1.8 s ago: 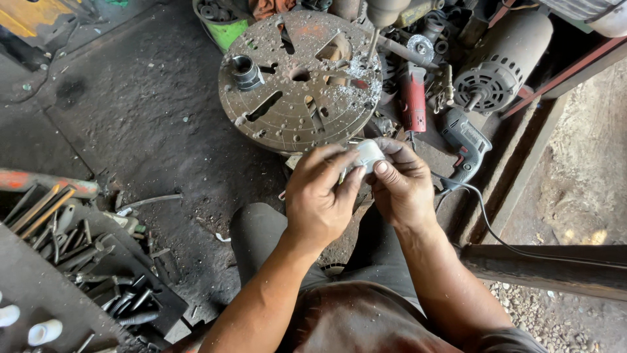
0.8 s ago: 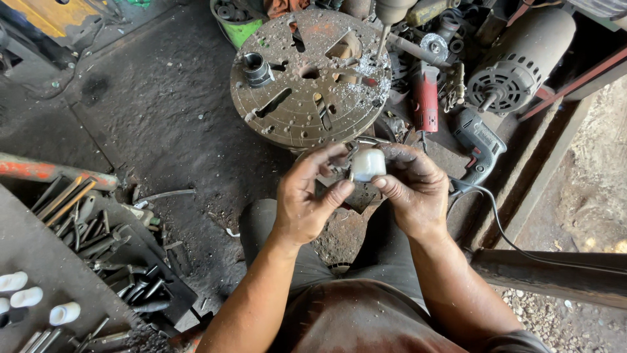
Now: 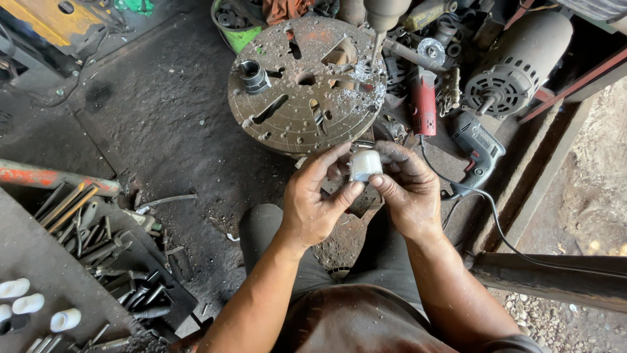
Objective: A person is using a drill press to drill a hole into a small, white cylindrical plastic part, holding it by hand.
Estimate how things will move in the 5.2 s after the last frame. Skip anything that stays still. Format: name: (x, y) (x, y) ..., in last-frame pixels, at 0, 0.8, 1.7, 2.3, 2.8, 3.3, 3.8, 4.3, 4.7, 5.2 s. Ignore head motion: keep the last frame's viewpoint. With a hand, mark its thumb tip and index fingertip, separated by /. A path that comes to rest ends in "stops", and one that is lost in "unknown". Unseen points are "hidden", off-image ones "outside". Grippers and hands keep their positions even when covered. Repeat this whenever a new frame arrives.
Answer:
white cylindrical plastic part: (365, 165) (372, 87) (370, 71) (370, 69) stops
left hand: (358, 185)/(347, 145) (374, 97)/(370, 78) (377, 76)/(372, 63) (379, 72)/(373, 62) (379, 69)/(374, 60) (372, 71)/(369, 58) stops
right hand: (372, 176)/(378, 150) (372, 91)/(374, 86) (369, 70)/(370, 65) (371, 66)/(373, 65) (368, 64)/(372, 64) stops

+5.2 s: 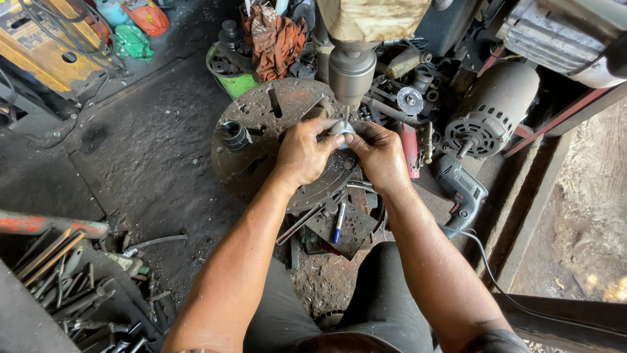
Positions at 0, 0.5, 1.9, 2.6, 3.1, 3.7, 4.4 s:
white cylindrical plastic part: (342, 129) (342, 130) (345, 142) (345, 134) stops
left hand: (346, 134)/(340, 123) (348, 133)/(341, 122) (347, 153)/(344, 137) (349, 142)/(345, 130) (349, 140)/(345, 130) stops
right hand: (340, 132)/(343, 126) (339, 131)/(343, 127) (343, 149)/(346, 141) (342, 139)/(347, 131) (342, 139)/(347, 131) (343, 135)/(348, 129) (340, 132)/(345, 128)

